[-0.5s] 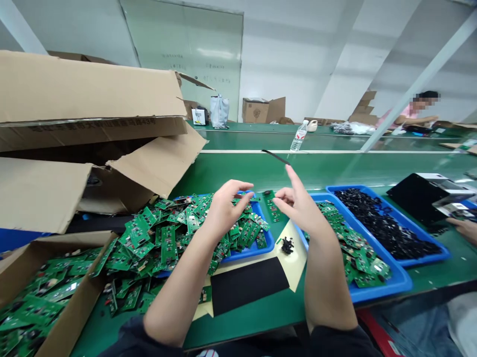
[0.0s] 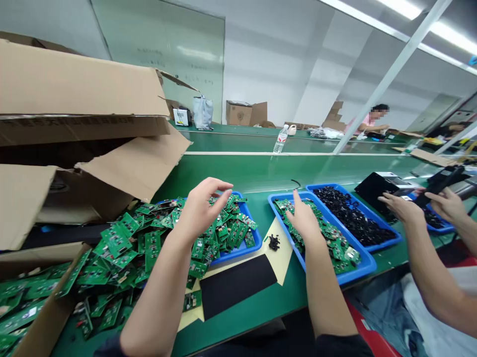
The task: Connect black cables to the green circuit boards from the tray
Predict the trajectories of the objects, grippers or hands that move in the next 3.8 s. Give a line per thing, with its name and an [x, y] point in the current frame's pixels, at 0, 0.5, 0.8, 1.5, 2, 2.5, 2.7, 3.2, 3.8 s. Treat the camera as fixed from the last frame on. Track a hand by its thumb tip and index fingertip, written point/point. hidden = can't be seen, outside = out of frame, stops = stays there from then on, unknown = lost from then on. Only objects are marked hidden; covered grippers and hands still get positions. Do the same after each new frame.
green circuit board: hidden [252, 216] [237, 199] [224, 191] [225, 207] [218, 197] [217, 196] [208, 191] [153, 201]
flat black cable: [297, 182] [256, 188] [246, 170] [235, 154] [221, 171] [235, 203] [234, 202] [220, 218] [167, 258]
left hand: [230, 192]/[233, 189] [229, 194]/[233, 194] [233, 199]/[227, 182] [223, 195]/[217, 192] [229, 210]/[224, 216] [234, 204]/[228, 202] [236, 203]/[227, 204] [231, 196]/[221, 198] [143, 229]/[157, 215]
right hand: [286, 214]/[292, 191] [258, 220]/[260, 199] [251, 204]/[259, 174] [244, 192]/[255, 159] [242, 197]/[236, 178] [241, 204]/[236, 207] [240, 203]/[235, 210] [233, 203]/[227, 200] [236, 221]/[207, 219]

